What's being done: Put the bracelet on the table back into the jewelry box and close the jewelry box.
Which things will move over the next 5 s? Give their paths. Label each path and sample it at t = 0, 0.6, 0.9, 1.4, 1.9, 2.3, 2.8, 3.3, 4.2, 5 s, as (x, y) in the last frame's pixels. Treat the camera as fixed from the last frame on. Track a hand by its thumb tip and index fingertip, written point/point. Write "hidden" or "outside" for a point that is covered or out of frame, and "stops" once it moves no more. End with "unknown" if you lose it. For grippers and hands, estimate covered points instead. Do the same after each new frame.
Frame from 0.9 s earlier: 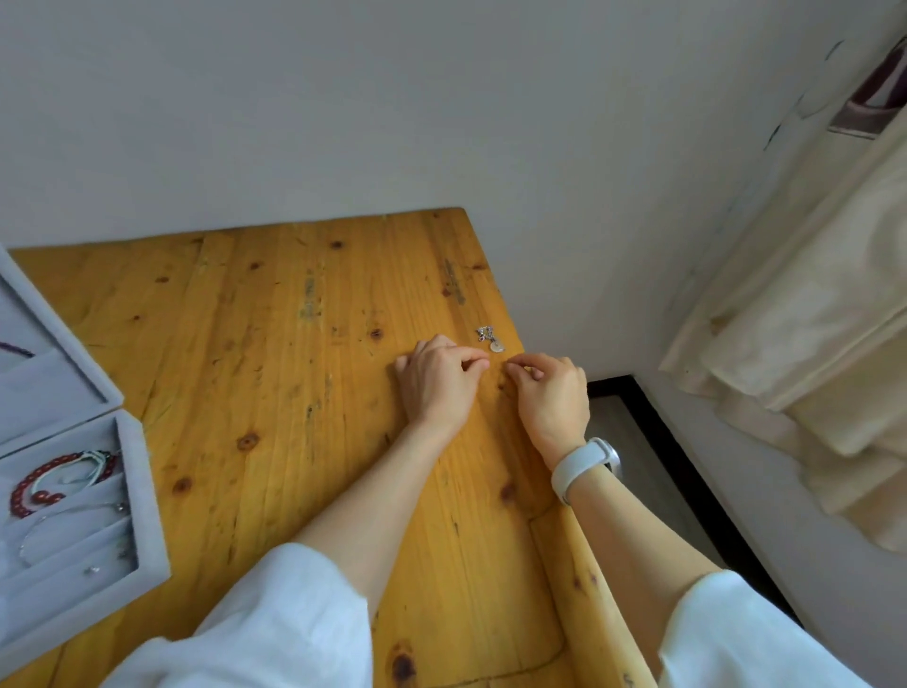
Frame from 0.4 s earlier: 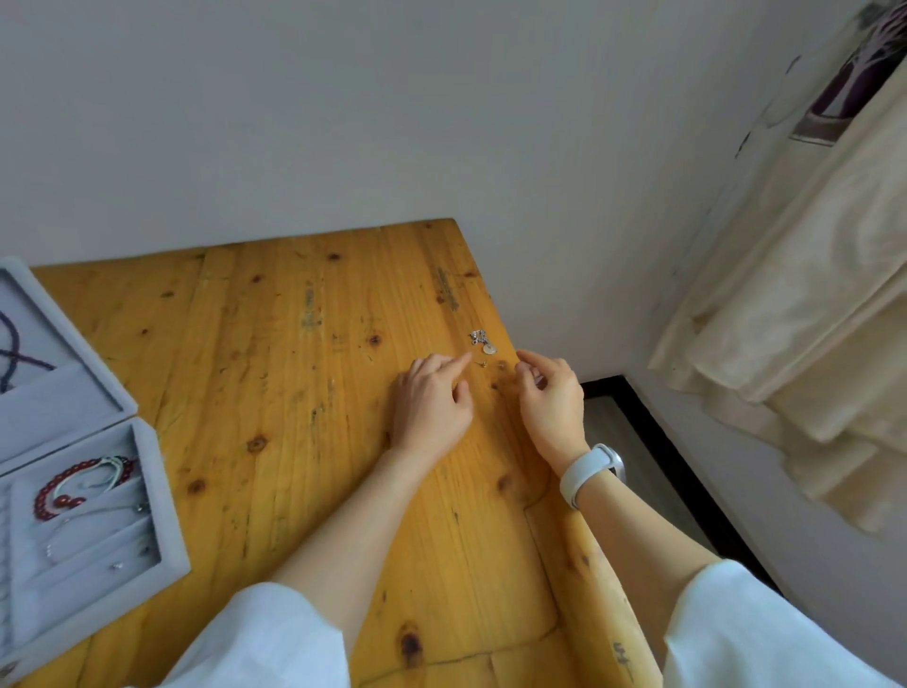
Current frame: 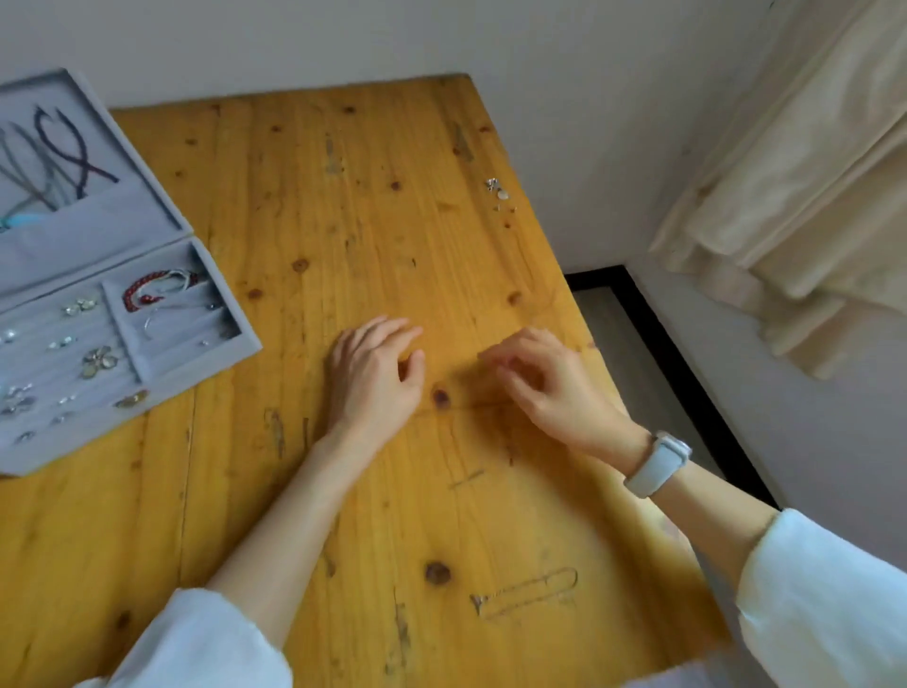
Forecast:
thin silver chain bracelet: (526, 590) (496, 594) (503, 549) (535, 276) (532, 233) (529, 233) stops
gray jewelry box: (96, 277) (96, 277) (96, 277) (96, 277) (96, 277) (96, 277) (96, 277) (96, 277) (137, 318) (162, 318)
left hand: (417, 351)/(417, 327) (401, 399)/(400, 360) (405, 393)/(402, 357) (471, 280)/(465, 247) (489, 255)/(477, 217) (488, 252)/(477, 220) (486, 254)/(475, 218) (270, 194)/(282, 171) outside (84, 444)/(58, 391)
right hand: (497, 366)/(478, 358) (508, 571)/(515, 567) (508, 499)/(507, 505) (542, 245)/(529, 241) (538, 200)/(530, 196) (542, 203)/(530, 200) (541, 234)/(527, 227) (362, 191)/(342, 190) outside (182, 412)/(175, 405)

